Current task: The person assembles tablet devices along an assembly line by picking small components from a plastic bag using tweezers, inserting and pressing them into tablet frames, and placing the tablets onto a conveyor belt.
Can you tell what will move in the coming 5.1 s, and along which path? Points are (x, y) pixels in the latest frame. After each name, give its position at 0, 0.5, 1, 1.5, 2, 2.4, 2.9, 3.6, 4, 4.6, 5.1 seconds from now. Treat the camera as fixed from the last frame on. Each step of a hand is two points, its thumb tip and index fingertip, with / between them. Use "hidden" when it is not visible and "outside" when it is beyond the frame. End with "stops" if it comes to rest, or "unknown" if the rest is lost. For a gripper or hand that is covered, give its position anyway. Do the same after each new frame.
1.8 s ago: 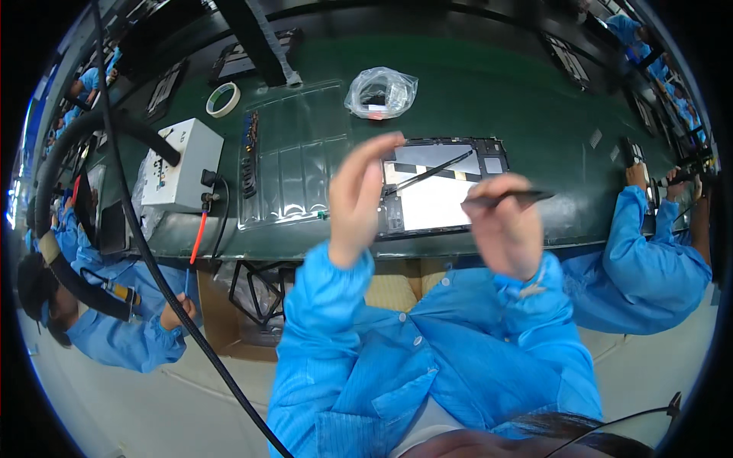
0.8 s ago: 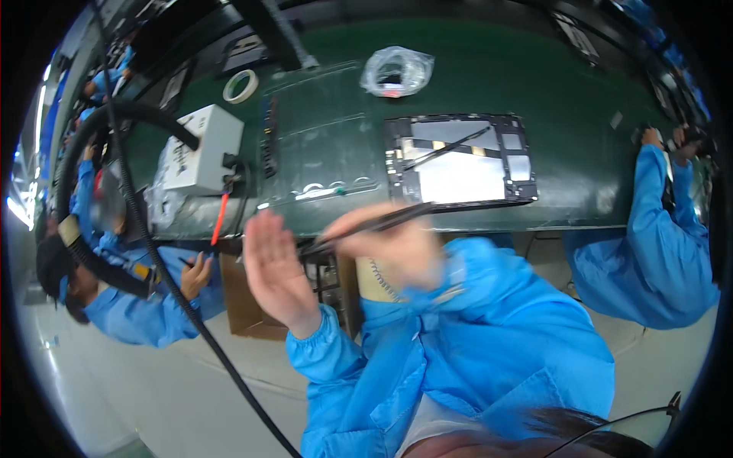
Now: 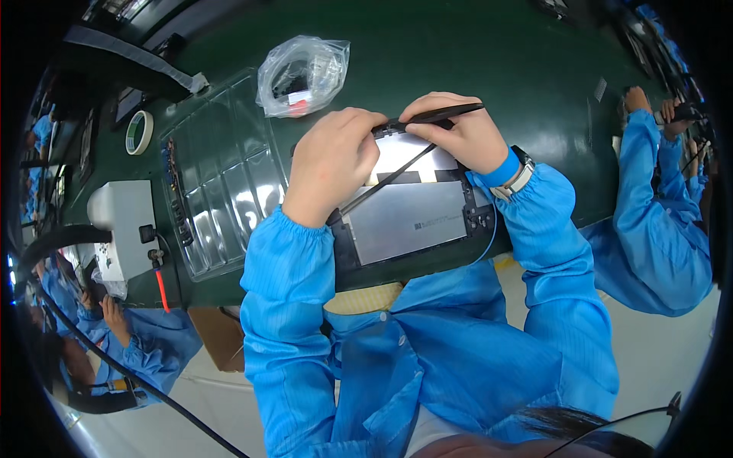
black tweezers: (433, 116) (443, 112) (442, 113) (470, 78) (612, 235) (476, 277) (434, 257) (402, 316) (383, 315) (376, 335) (367, 332)
thin black flex cable: hidden hidden hidden hidden (173, 169) (145, 227) (386, 281) (368, 281) (340, 301) (351, 296) (340, 321)
left hand: (367, 136)/(380, 122) (366, 139)/(381, 125) (363, 134)/(377, 120) (228, 184)/(226, 167) (174, 177)/(176, 169) (141, 239)/(132, 228) (399, 322)/(406, 323) (352, 292)/(360, 293) (302, 322)/(297, 317) (347, 309)/(347, 305) (232, 320)/(227, 320)
right hand: (414, 129)/(406, 118) (417, 128)/(410, 115) (418, 127)/(410, 113) (453, 87)/(440, 97) (578, 227)/(562, 216) (433, 287)/(407, 291) (386, 279)/(371, 269) (383, 302)/(376, 287) (371, 316)/(355, 303) (368, 318)/(361, 307) (368, 332)/(347, 318)

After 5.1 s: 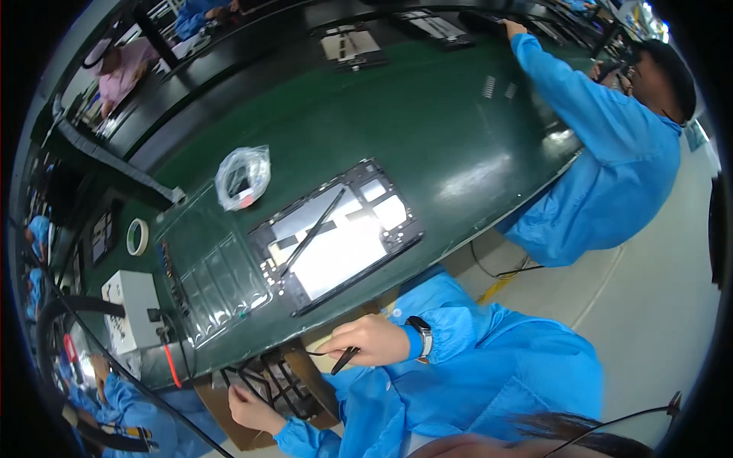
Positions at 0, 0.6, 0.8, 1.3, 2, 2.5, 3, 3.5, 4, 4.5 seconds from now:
black tweezers: (344, 360) (349, 359) (357, 359) (366, 347) (374, 357) (376, 346) (406, 193) (336, 207) (342, 209) (404, 155)
thin black flex cable: (317, 353) (324, 359) (326, 361) (328, 350) (332, 334) (332, 344) (366, 201) (313, 192) (320, 185) (348, 188)
left hand: (237, 384)/(233, 385) (291, 361)/(271, 348) (300, 359)/(286, 347) (324, 358)/(319, 352) (326, 339)/(321, 335) (247, 326)/(243, 321) (257, 285)/(251, 264) (292, 196)/(290, 171) (302, 201)/(307, 178) (303, 219)/(314, 181)
right hand: (345, 359)/(322, 349) (348, 366)/(328, 355) (353, 369)/(334, 358) (349, 360)/(334, 346) (343, 344)/(337, 335) (343, 343)/(334, 337) (384, 208)/(368, 195) (336, 195)/(325, 190) (342, 200)/(332, 189) (397, 163)/(386, 153)

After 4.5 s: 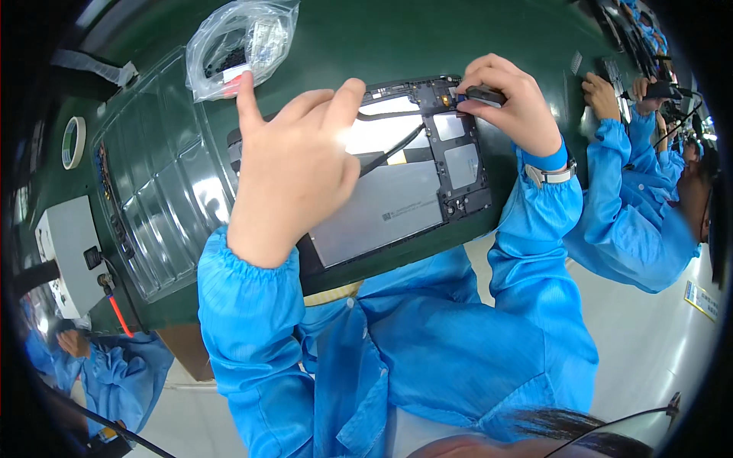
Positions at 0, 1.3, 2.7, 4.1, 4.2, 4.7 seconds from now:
black tweezers: (483, 96) (441, 84) (371, 150) (566, 169) (394, 88) (358, 125)
open tablet frame: (372, 174) (372, 174) (359, 177) (393, 219) (359, 146) (343, 150)
left hand: (320, 144)/(359, 89) (345, 138)/(357, 130) (356, 259)/(383, 242) (460, 278)/(478, 266) (412, 226)/(419, 210) (297, 273)/(262, 253)
right hand: (468, 100)/(460, 83) (448, 96)/(442, 79) (380, 116)/(349, 100) (520, 126)/(506, 75) (417, 87)/(370, 55) (387, 107)/(352, 88)

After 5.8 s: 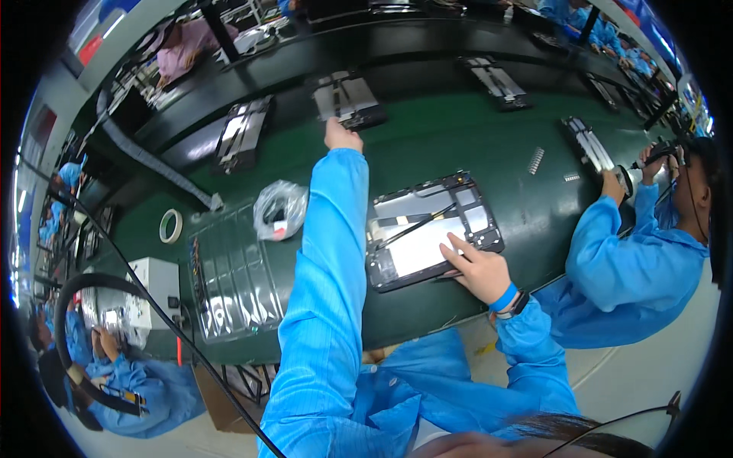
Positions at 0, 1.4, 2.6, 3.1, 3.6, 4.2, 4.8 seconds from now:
black tweezers: (456, 273) (383, 174) (303, 197) (298, 192) (297, 298) (282, 355) (270, 380)
open tablet frame: (433, 229) (329, 121) stops
open tablet frame: (348, 100) (337, 298) (342, 294) stops
tiny black component: hidden hidden hidden (275, 212) (254, 301) (241, 344) hidden
left hand: (326, 118)/(333, 117) (304, 293)/(282, 269) (311, 244)/(302, 230) (299, 243)/(291, 229) (243, 338)/(262, 288) (238, 383)/(243, 330) (232, 371)/(237, 338)
right hand: (452, 273)/(441, 247) (354, 145)/(353, 189) (295, 208)/(291, 203) (289, 205)/(285, 200) (287, 308)/(267, 294) (274, 354)/(249, 343) (266, 381)/(246, 372)

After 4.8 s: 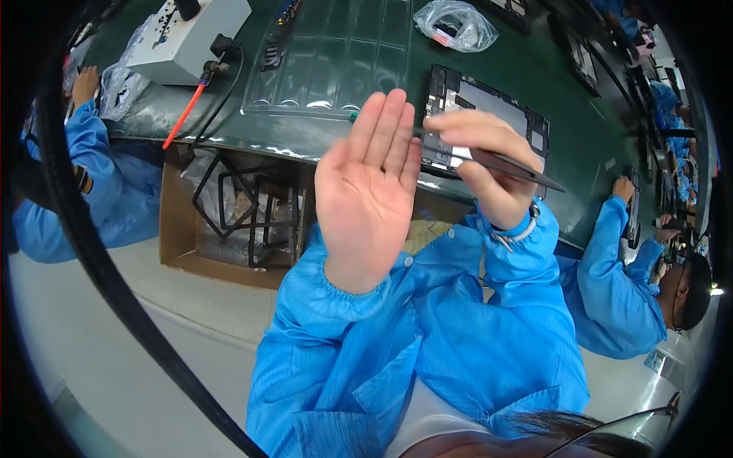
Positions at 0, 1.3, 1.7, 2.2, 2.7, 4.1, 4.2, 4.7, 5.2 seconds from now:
black tweezers: (493, 161) (175, 169) (548, 93) (527, 97) (529, 99) (557, 96) (553, 93) (559, 91) (538, 103)
thin black flex cable: hidden hidden hidden hidden hidden hidden (264, 22) (293, 0) (527, 82)
left hand: (339, 138)/(378, 96) (127, 217)/(126, 183) (482, 90)/(484, 84) (478, 88)/(484, 84) (475, 95)/(484, 89) (256, 27)/(260, 24) (255, 28)/(259, 24) outside (515, 110)/(531, 108)
right hand: (449, 165)/(440, 134) (152, 179)/(146, 189) (532, 91)/(524, 83) (509, 95)/(501, 89) (511, 97)/(505, 89) (540, 92)/(542, 85) (536, 91)/(536, 84) (542, 90)/(540, 83) (521, 87)/(505, 83)

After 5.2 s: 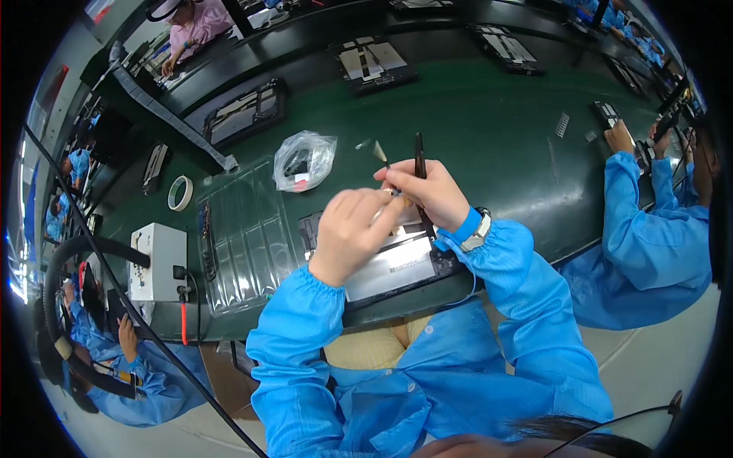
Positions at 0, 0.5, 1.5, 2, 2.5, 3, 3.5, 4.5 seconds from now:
black tweezers: (420, 172) (408, 209) (403, 220) (392, 217) (415, 204) (410, 215) (416, 209) (435, 203)
thin black flex cable: (387, 167) (381, 191) (380, 191) (364, 200) (366, 194) (365, 199) (374, 200) (400, 229)
left hand: (388, 212)/(397, 200) (371, 203)/(373, 192) (372, 208)/(373, 194) (347, 207)/(352, 200) (236, 366)/(234, 366) (236, 364)/(233, 363) (349, 195)/(342, 167) (373, 207)/(371, 198)
right hand: (388, 177)/(378, 181) (389, 215)/(383, 197) (397, 225)/(381, 200) (378, 228)/(369, 209) (385, 225)/(375, 212) (383, 229)/(370, 214) (384, 231)/(375, 216) (393, 214)/(389, 204)

